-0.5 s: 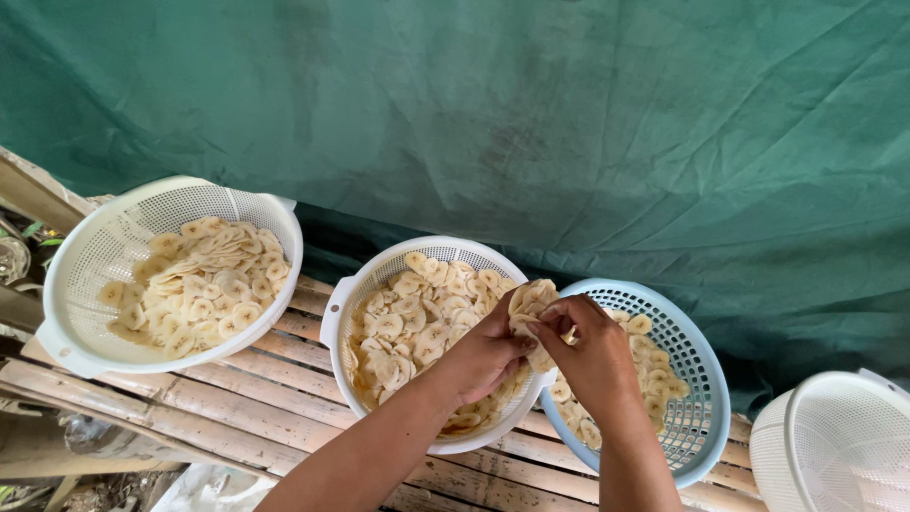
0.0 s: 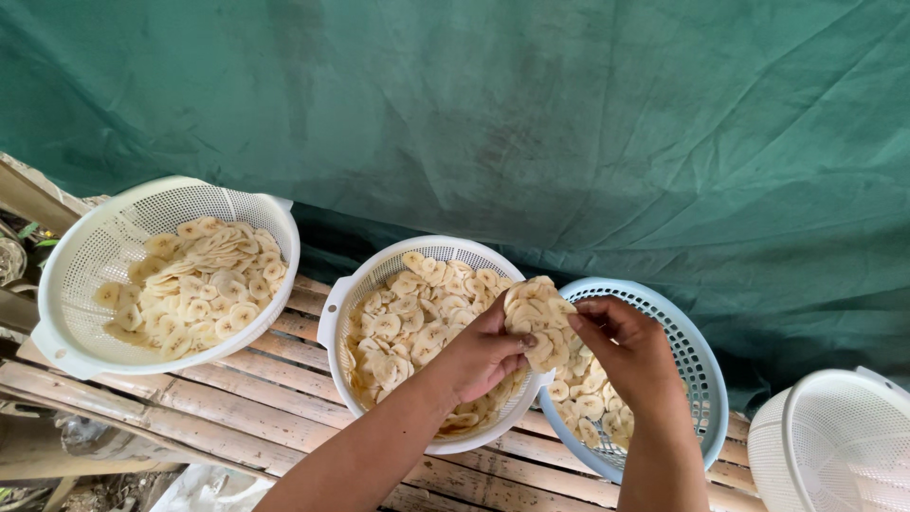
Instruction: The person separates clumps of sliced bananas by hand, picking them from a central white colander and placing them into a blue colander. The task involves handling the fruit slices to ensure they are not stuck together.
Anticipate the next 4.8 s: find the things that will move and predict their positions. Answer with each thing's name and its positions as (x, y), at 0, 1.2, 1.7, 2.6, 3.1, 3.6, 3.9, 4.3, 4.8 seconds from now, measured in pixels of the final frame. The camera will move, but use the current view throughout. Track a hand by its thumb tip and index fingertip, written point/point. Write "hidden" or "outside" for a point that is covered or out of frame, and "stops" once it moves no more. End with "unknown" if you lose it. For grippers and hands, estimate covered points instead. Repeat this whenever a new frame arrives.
clump of banana slices: (539, 320) (533, 317) (530, 305) (523, 302) stops
left hand: (533, 340)/(536, 292) (533, 332)/(532, 294) (518, 336)/(525, 280) (514, 336)/(515, 275) (521, 334)/(521, 281) (522, 338)/(518, 280) (518, 333)/(520, 276) (514, 335)/(518, 274) (515, 321)/(514, 274)
right hand: (569, 322)/(569, 312) (557, 321)/(567, 308) (566, 335)/(573, 318) (541, 339)/(546, 328) (587, 340)/(587, 316) (558, 340)/(565, 330) (590, 335)/(595, 323) (531, 342)/(547, 330) (531, 348)/(539, 338)

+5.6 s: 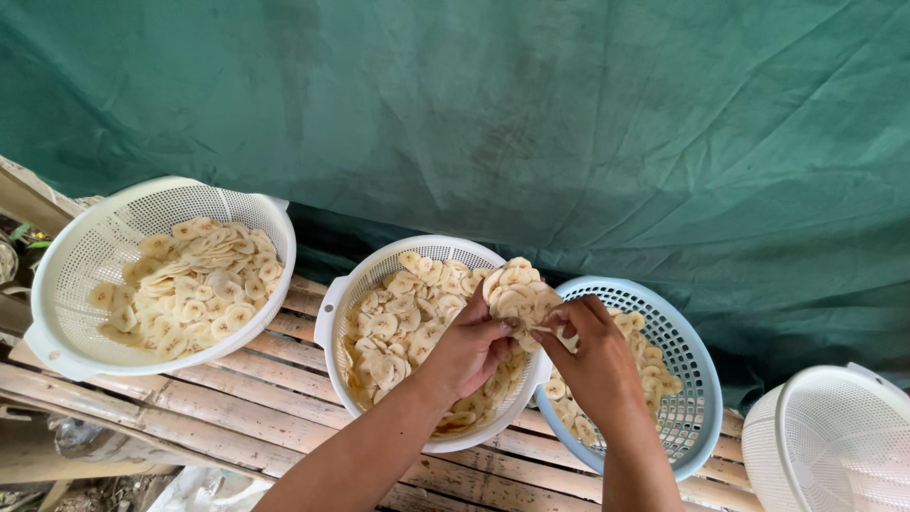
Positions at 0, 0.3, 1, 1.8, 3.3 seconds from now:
left hand: (509, 327)/(514, 275) (515, 318)/(511, 277) (504, 308)/(504, 283) (488, 287)/(514, 281) (486, 287)/(511, 274)
right hand: (538, 335)/(554, 323) (638, 339)/(638, 312) (530, 325)/(545, 312) (540, 332)/(546, 316) (693, 333)/(706, 329)

